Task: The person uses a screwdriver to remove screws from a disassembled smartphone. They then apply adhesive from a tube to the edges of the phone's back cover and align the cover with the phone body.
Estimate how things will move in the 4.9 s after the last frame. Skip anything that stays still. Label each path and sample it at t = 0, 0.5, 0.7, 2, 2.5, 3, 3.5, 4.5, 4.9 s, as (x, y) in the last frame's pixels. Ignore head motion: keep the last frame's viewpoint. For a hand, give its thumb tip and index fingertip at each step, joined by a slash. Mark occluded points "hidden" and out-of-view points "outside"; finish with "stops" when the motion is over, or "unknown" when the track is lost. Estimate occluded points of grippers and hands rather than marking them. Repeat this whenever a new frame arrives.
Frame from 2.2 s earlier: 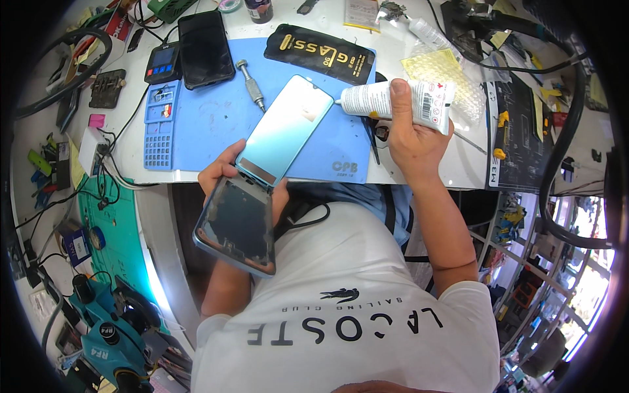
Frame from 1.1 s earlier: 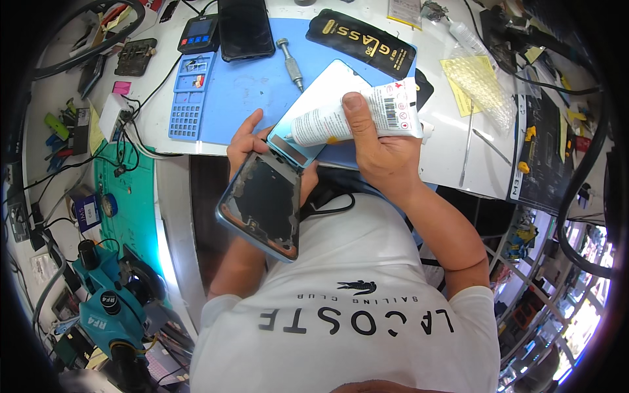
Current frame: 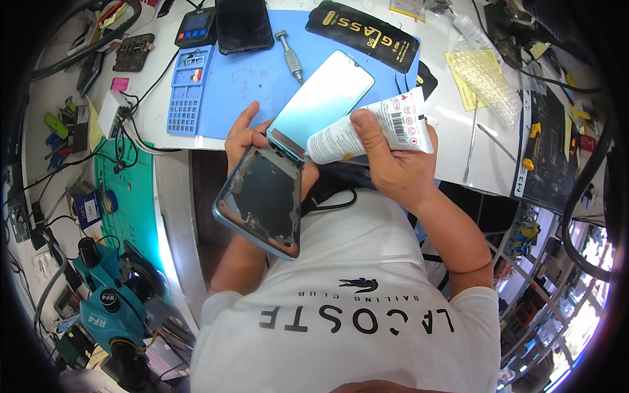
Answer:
white B7000 adhesive tube: (370, 130) (388, 125) (348, 120) (408, 56) (418, 67) (434, 83) (437, 97) (457, 63) (457, 63)
blue smartphone with screen panel: (277, 165) (279, 166) (278, 166) (282, 162) (282, 161) (281, 161) (282, 159) (315, 111) (326, 95)
left hand: (313, 160)/(276, 134) (316, 157)/(271, 129) (313, 157)/(270, 136) (313, 153)/(274, 133) (314, 158)/(268, 131) (313, 154)/(269, 139) (315, 155)/(272, 137) (286, 144)/(278, 65) (305, 137)/(224, 7)
right hand: (355, 120)/(352, 122) (379, 107)/(374, 112) (335, 107)/(333, 107) (407, 35)/(402, 43) (418, 47)/(409, 55) (432, 66)/(430, 68) (414, 100)/(434, 72) (362, 110)/(321, 62) (352, 124)/(339, 50)

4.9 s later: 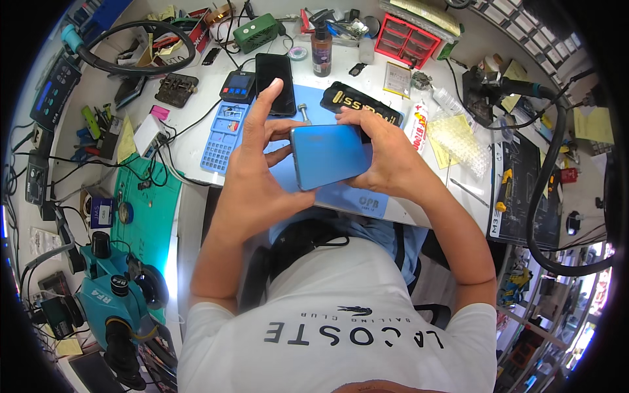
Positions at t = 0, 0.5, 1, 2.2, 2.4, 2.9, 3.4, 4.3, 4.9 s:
white B7000 adhesive tube: (417, 129) (417, 129) (407, 145) (449, 143) (446, 142) (446, 145) (446, 161) (448, 175) (451, 170)
blue smartphone with screen panel: (331, 155) (351, 147) (355, 133) (362, 155) (362, 156) (362, 156) stops
left hand: (315, 182)/(277, 85) (355, 187)/(314, 90) (365, 167)/(336, 86) (367, 175)/(374, 100) (366, 175)/(373, 99) (366, 175)/(373, 98) (366, 171)/(370, 95) (363, 169)/(364, 92) (362, 170)/(369, 95)
right hand: (348, 179)/(342, 124) (337, 192)/(331, 133) (403, 166)/(387, 128) (446, 131)/(452, 129) (442, 130)/(448, 128) (440, 134)/(448, 132) (439, 150)/(445, 148) (442, 163)/(448, 162) (445, 157)/(452, 156)

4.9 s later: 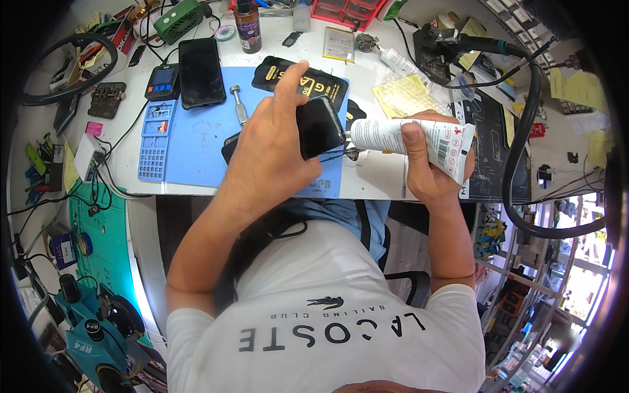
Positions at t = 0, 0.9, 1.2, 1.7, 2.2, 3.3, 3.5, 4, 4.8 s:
white B7000 adhesive tube: (412, 140) (410, 124) (408, 123) (410, 140) (406, 157) (334, 60) stops
blue smartphone with screen panel: (300, 131) (309, 148) (308, 147) (299, 138) (291, 127) (236, 110) (230, 109) (217, 111) (222, 114)
left hand: (306, 151)/(303, 64) (317, 172)/(316, 81) (317, 171)/(315, 80) (313, 162)/(294, 70) (301, 154)/(265, 66) (266, 115)/(196, 77) (262, 110)/(195, 81) (236, 103)/(199, 84) (218, 103)/(203, 91)
right hand: (402, 125)/(410, 123) (400, 111)/(412, 106) (397, 112)/(407, 106) (400, 133)/(414, 119) (404, 189)/(423, 150) (281, 149)/(289, 106) (258, 157)/(271, 105) (222, 142)/(247, 80) (229, 152)/(243, 80)

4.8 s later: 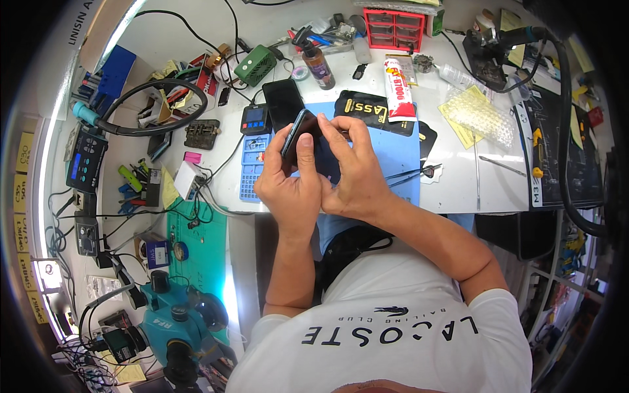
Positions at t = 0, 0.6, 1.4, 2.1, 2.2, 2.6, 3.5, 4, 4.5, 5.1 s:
blue smartphone with screen panel: (311, 145) (319, 149) (321, 138) (326, 146) (327, 146) (328, 150) (341, 159) (339, 148) (312, 152) (312, 154)
left hand: (306, 137)/(292, 128) (305, 142)/(295, 133) (294, 124)/(298, 107) (302, 139)/(307, 123) (305, 140)/(308, 126) (307, 146)/(309, 133) (334, 156)/(333, 148) (320, 157)/(306, 139) (286, 133)/(294, 123) (286, 134)/(262, 127)
right hand: (320, 176)/(323, 117) (321, 151)/(315, 107) (321, 112)/(319, 98) (332, 131)/(332, 119) (333, 132)/(332, 120) (334, 141)/(335, 129) (345, 143)/(348, 129) (372, 128)/(372, 115) (348, 172)/(348, 157) (352, 182)/(348, 167)

